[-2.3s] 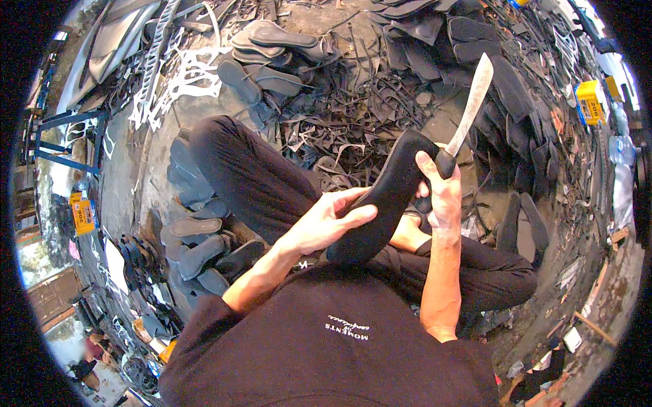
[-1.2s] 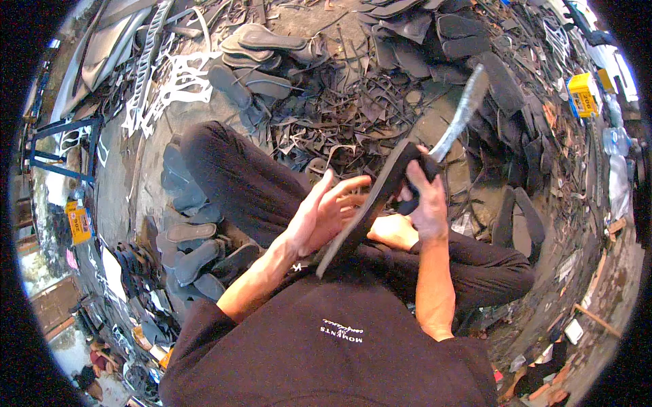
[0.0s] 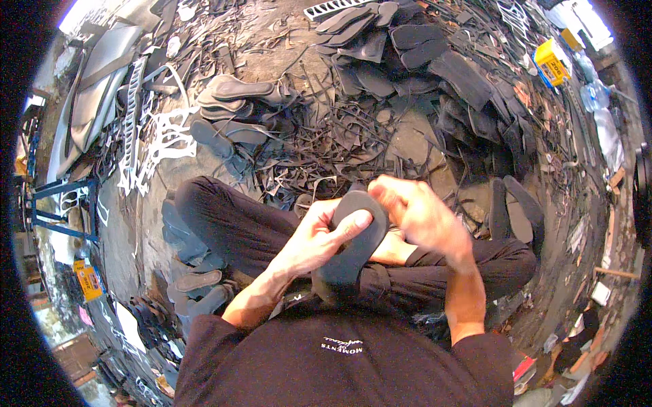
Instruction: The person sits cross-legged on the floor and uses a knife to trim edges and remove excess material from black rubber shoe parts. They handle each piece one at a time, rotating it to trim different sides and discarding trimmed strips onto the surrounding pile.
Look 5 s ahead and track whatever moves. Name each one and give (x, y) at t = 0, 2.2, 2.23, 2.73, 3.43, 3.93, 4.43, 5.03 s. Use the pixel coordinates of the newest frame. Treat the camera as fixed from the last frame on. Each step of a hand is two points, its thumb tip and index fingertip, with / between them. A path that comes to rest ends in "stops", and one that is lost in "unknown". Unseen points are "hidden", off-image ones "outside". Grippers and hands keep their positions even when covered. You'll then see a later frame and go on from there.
long knife with black handle: hidden (457, 139) (466, 143) (473, 170) (580, 325) (568, 165) (497, 137) (394, 160)
black rubber sole: (351, 242) (375, 180) (381, 179) (401, 192) (504, 350) hidden hidden hidden
black rubber sole: hidden hidden hidden hidden hidden hidden (453, 124) (384, 143)
black rubber sole: hidden hidden hidden hidden hidden hidden (457, 117) (409, 140)
left hand: (353, 205)/(358, 214) (312, 211)/(350, 211) (319, 212)/(347, 210) (343, 211)/(359, 209) (384, 212)/(394, 211) (349, 191)/(355, 193) (330, 187)/(335, 188) (338, 170)/(337, 170)
right hand: (379, 190)/(382, 201) (419, 150)/(421, 152) (426, 153)/(429, 155) (459, 177)/(451, 186) (558, 326)/(556, 320) (543, 171)/(545, 174) (473, 123)/(473, 136) (385, 170)/(390, 173)

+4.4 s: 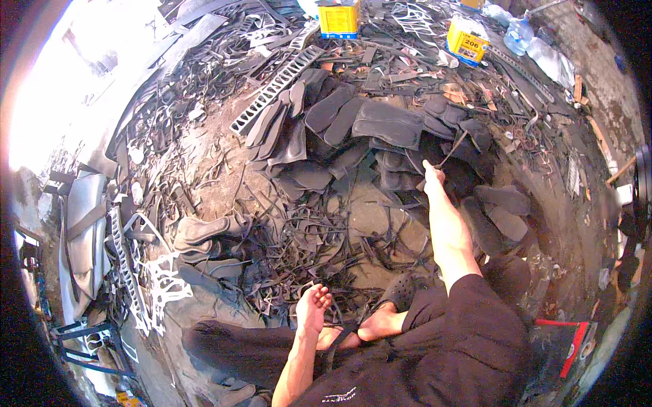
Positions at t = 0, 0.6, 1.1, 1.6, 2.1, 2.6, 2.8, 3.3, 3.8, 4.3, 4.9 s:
long knife with black handle: (447, 155) (355, 243) (343, 272) (318, 334) (300, 318) (257, 314) (257, 307) (257, 287) (326, 330) (288, 285) (302, 311)
black rubber sole: (401, 168) (339, 232) (236, 314) (234, 324) (239, 329) (239, 335) (239, 340) (283, 357) (285, 361) (212, 314) (234, 307)
black rubber sole: (403, 158) (359, 221) (233, 295) (226, 306) (232, 311) (230, 315) (247, 307) (333, 306) stops
left hand: (312, 288)/(318, 286) (306, 279)/(309, 275) (243, 309)/(244, 303) (230, 320)/(235, 315) (233, 326)/(242, 318) (233, 330)/(243, 323) (238, 339)/(248, 331) (268, 340)/(273, 331) (297, 347)/(297, 337) (228, 321)/(228, 314) (262, 319)/(261, 312)
right hand: (419, 157)/(426, 167) (351, 255)/(356, 255) (352, 301)/(354, 285) (337, 351)/(340, 338) (318, 339)/(324, 327) (257, 322)/(248, 306) (251, 314)/(242, 302) (277, 334)/(280, 320) (343, 346)/(348, 334) (317, 325)/(324, 318) (325, 333)/(331, 324)

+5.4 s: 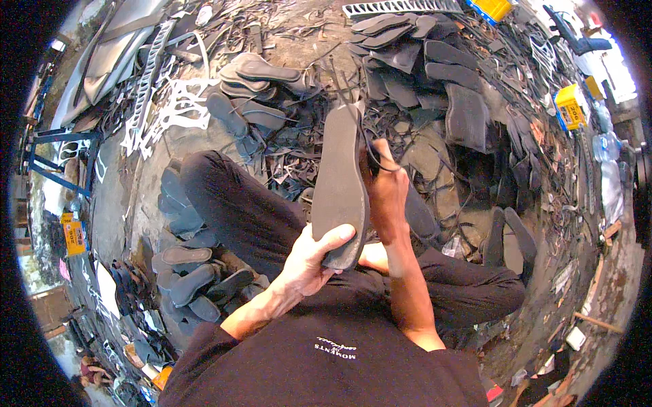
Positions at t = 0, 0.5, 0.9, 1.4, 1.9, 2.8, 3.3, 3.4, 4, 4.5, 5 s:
long knife with black handle: (365, 132) (354, 170) (367, 207) (377, 199) (313, 176) (411, 138) (425, 171) (430, 180) (420, 144) (394, 210) (410, 142)
black rubber sole: (339, 188) (335, 226) (325, 236) (355, 259) (242, 164) (351, 179) (317, 153) (291, 109) (256, 74) stops
black rubber sole: (420, 214) (420, 214) (420, 214) (420, 214) (420, 214) (420, 214) (409, 199) (411, 195) (382, 175) (348, 166) (359, 198)
left hand: (344, 226)/(355, 221) (319, 194)/(328, 188) (331, 171)/(345, 188) (386, 235)/(385, 239) (268, 164)/(270, 166) (344, 236)/(313, 203) (313, 185)/(319, 183) (286, 136)/(293, 134) (381, 188)/(376, 182) (347, 171)/(349, 172) (356, 223)/(357, 210)
right hand: (364, 158)/(372, 154) (344, 244)/(353, 219) (388, 243)/(388, 234) (403, 207)/(409, 218) (341, 219)/(345, 213) (371, 176)/(370, 177) (405, 191)/(429, 179) (405, 204)/(433, 192) (411, 173)/(392, 177) (398, 236)/(392, 239) (391, 192)/(382, 191)

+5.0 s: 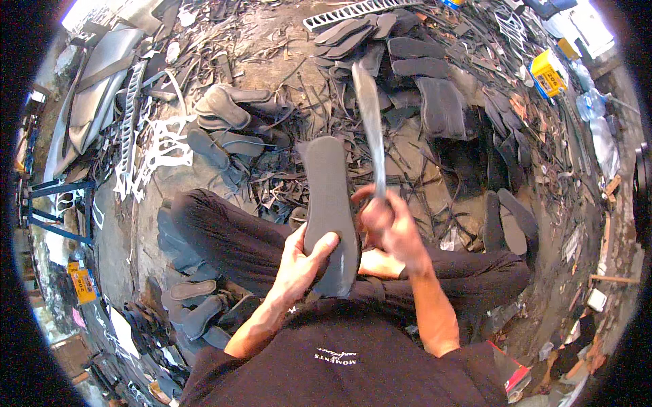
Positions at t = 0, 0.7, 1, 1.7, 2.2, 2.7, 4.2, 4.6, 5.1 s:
long knife with black handle: (375, 148) (351, 218) (368, 211) (304, 230) (292, 237) (261, 215) (337, 209) (393, 158) (310, 228)
black rubber sole: (330, 216) (313, 262) (348, 282) (223, 206) (225, 224) (224, 235) (270, 256) (243, 167) (228, 207)
left hand: (336, 238)/(337, 225) (322, 214)/(335, 217) (357, 242)/(365, 239) (249, 198)/(259, 190) (263, 233)/(267, 226) (261, 249)/(268, 240) (320, 242)/(319, 229) (234, 182)/(238, 182) (248, 203)/(251, 198)
right hand: (365, 201)/(358, 202) (388, 252)/(390, 244) (387, 228)/(392, 233) (331, 253)/(332, 247) (316, 257)/(321, 248) (270, 223)/(278, 226) (368, 235)/(376, 253) (402, 183)/(383, 214) (338, 257)/(342, 266)

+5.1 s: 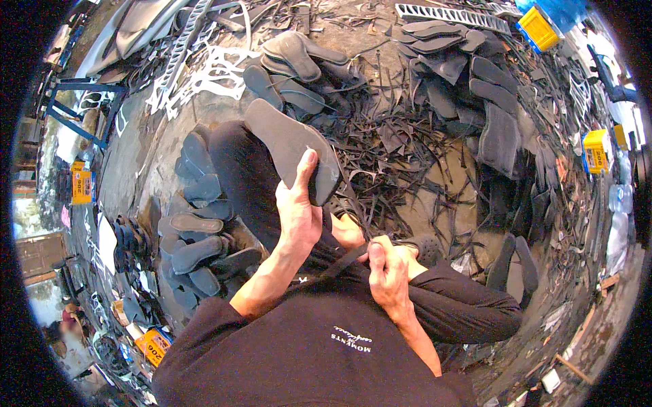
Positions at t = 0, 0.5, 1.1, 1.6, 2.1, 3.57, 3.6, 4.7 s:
long knife with black handle: (354, 203) (344, 188) (321, 194) (384, 157) (437, 138) (431, 181) (421, 195) (389, 140)
black rubber sole: (292, 151) (294, 159) (281, 170) (342, 229) (389, 170) (318, 52) stops
black rubber sole: (489, 137) (489, 137) (489, 137) (489, 137) (489, 137) (381, 163) (375, 163) (374, 166)
black rubber sole: (507, 138) (507, 138) (507, 138) (507, 138) (507, 138) (415, 170) stops
left hand: (307, 155)/(308, 152) (307, 171)/(310, 168) (291, 191)/(299, 185) (322, 208)/(333, 182) (371, 200)/(373, 196) (395, 158)/(386, 163) (388, 159)/(379, 166) (389, 162)/(380, 167)
right hand: (374, 243)/(370, 252) (355, 208)/(354, 219) (335, 210)/(337, 214) (386, 186)/(359, 196) (411, 167)/(412, 163) (428, 216)/(429, 217) (417, 221)/(420, 222) (387, 182)/(390, 172)

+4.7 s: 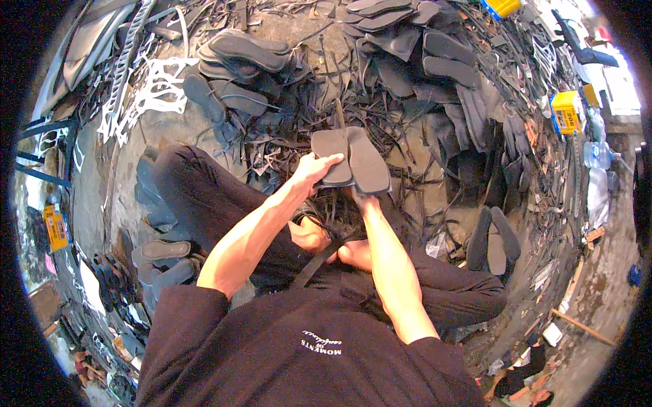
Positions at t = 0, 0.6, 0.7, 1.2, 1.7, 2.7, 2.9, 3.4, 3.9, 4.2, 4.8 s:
long knife with black handle: (342, 127) (356, 126) (379, 121) (346, 193) (392, 134) (348, 183) (331, 192) (383, 138) (378, 163) (444, 93) (360, 201)
black rubber sole: (331, 157) (308, 164) (310, 179) (308, 208) (321, 225) (251, 119) (253, 115) (343, 163) (339, 172) (359, 201) (313, 233)
black rubber sole: (368, 161) (399, 179) (378, 196) stops
left hand: (344, 154)/(336, 159) (324, 170)/(320, 147) (318, 191)/(312, 158) (311, 151)/(323, 160) (347, 214)/(342, 205) (270, 142)/(268, 136) (277, 139)/(273, 134) (355, 220)/(349, 200) (352, 240)/(353, 216) (368, 277)/(370, 245) (323, 171)/(337, 189)
right hand: (347, 172)/(349, 161) (359, 142)/(343, 152) (357, 149)/(347, 149) (368, 240)/(366, 237) (399, 196)/(381, 215) (365, 216)/(356, 225) (351, 243)/(351, 242) (394, 192)/(382, 207) (390, 201)/(383, 210) (437, 136)/(407, 152) (378, 244)/(376, 236)

